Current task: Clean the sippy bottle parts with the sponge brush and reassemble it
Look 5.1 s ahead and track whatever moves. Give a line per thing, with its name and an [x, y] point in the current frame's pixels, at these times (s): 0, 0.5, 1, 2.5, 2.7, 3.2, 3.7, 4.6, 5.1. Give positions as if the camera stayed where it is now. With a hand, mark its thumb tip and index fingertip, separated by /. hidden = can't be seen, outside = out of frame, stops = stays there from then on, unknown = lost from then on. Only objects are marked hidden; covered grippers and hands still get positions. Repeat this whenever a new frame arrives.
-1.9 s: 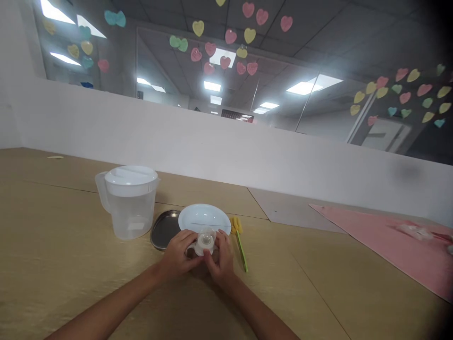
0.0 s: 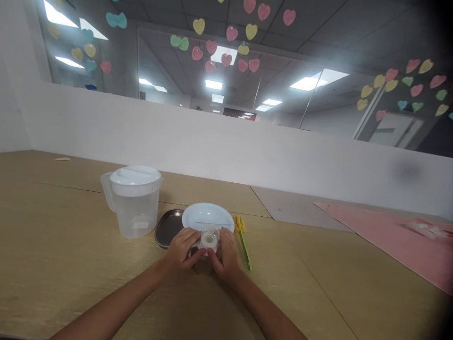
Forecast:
clear dome bottle cap: [210, 236] [210, 238] [210, 239] [232, 226] [225, 223] [217, 233] [216, 231] hidden hidden
left hand: [204, 248]/[206, 239] [203, 249]/[206, 238] [204, 249]/[206, 238] [210, 261]/[209, 231] [211, 261]/[210, 232] [211, 261]/[210, 233] [210, 260]/[210, 233] [209, 259]/[206, 224] [210, 259]/[206, 224]
right hand: [210, 249]/[213, 231] [210, 249]/[213, 231] [210, 249]/[214, 230] [227, 234]/[233, 218] [225, 227]/[233, 213] [224, 228]/[223, 217] [225, 228]/[220, 228] [207, 246]/[213, 234] [235, 222]/[231, 219]

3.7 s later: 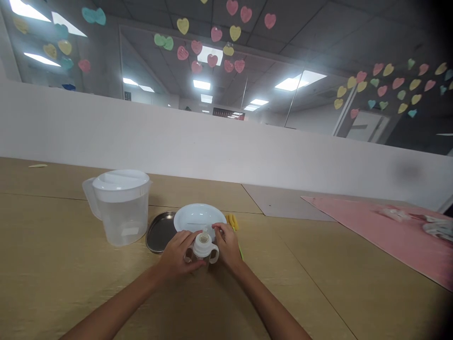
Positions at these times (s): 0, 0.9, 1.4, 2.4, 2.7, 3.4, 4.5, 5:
clear dome bottle cap: [208, 230] hidden hidden hidden hidden hidden [201, 219] [201, 219]
white screw collar ring: [203, 243] [202, 240] [202, 241] [225, 225] [235, 219] [236, 217] [216, 226] [219, 223]
silicone nipple with weighted straw: [204, 238] [203, 235] [202, 235] [226, 228] [236, 223] [237, 219] [217, 225] [221, 223]
left hand: [203, 260]/[202, 233] [202, 260]/[198, 225] [203, 259]/[198, 224] [203, 259]/[202, 228] [204, 260]/[202, 228] [204, 259]/[203, 229] [204, 259]/[206, 233] [203, 259]/[205, 233]
right hand: [217, 227]/[212, 227] [200, 246]/[205, 234] [226, 220]/[223, 218] [218, 231]/[228, 219] [227, 222]/[239, 215] [228, 219]/[239, 212] [207, 229]/[212, 229] [216, 225]/[218, 216]

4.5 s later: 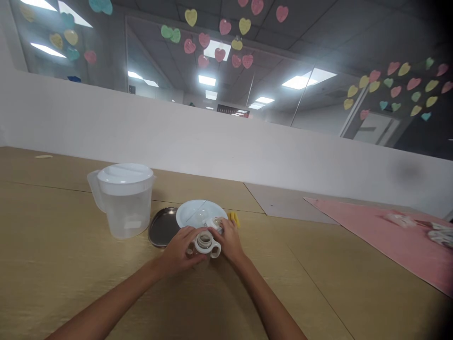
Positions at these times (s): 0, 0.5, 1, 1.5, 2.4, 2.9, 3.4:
white screw collar ring: [218, 224] [221, 220] [221, 221] [221, 221] [225, 218] [219, 227] [215, 224]
right hand: [210, 226]/[215, 226] [219, 222]/[221, 214] [218, 223]/[220, 217] [219, 223]/[220, 221] [218, 226]/[215, 210] [212, 227]/[216, 221] [217, 222]/[214, 217]

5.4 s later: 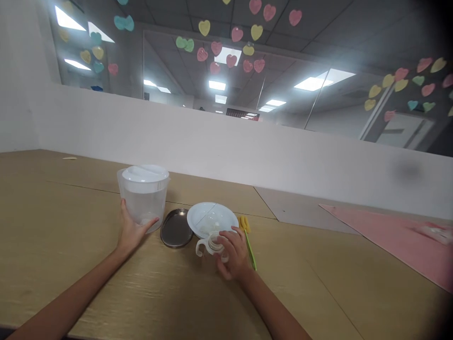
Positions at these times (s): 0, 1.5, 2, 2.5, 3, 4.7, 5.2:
translucent pitcher with white lid: [144, 198] hidden [165, 201] [182, 219] [153, 194] [146, 198] [145, 199]
right hand: [219, 252]/[217, 240] [219, 250]/[215, 240] [219, 249]/[215, 238] [214, 250]/[218, 229] [213, 248]/[216, 232] [215, 248]/[213, 234] [214, 248]/[212, 235]

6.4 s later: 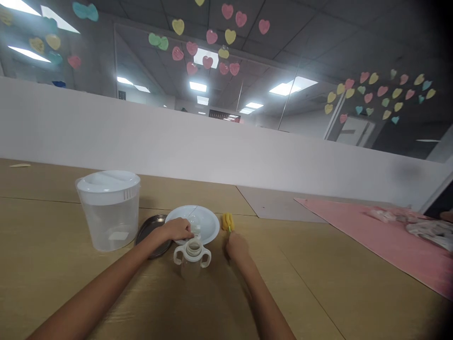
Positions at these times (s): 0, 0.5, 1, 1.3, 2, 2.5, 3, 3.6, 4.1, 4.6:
silicone nipple with weighted straw: [194, 228] [184, 215] [181, 221] [182, 222] [184, 216] [185, 218] [185, 219] [156, 203] [159, 216] hidden
yellow sponge brush with green handle: [229, 233] [227, 219] [200, 220] [202, 221] [202, 223] [201, 224] [201, 225] [203, 223] stops
left hand: [193, 234]/[189, 236] [189, 219]/[187, 209] [188, 220]/[184, 218] [185, 220]/[186, 219] [183, 219]/[181, 219] [183, 220]/[185, 220] [184, 220]/[183, 221] [160, 205]/[157, 206] [163, 216]/[164, 215] [162, 218]/[160, 213]
right hand: [227, 237]/[225, 236] [228, 228]/[227, 227] [209, 230]/[205, 223] [211, 231]/[207, 224] [211, 231]/[209, 226] [210, 232]/[208, 226] [209, 232]/[208, 227] [212, 230]/[210, 226] stops

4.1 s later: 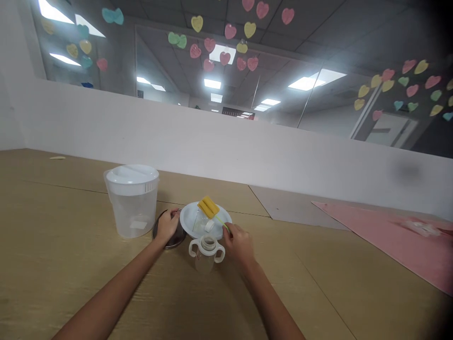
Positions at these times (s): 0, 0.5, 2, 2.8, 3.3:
clear dome bottle cap: hidden hidden [190, 212] [187, 220] [177, 204]
silicone nipple with weighted straw: [175, 211] hidden [161, 226] stops
yellow sponge brush with green handle: [218, 218] [219, 218] [213, 224] [212, 227] [224, 216]
left hand: [178, 211]/[179, 210] [178, 213]/[176, 207] [186, 207]/[193, 206] [191, 215]/[193, 215] [177, 205]/[173, 194]

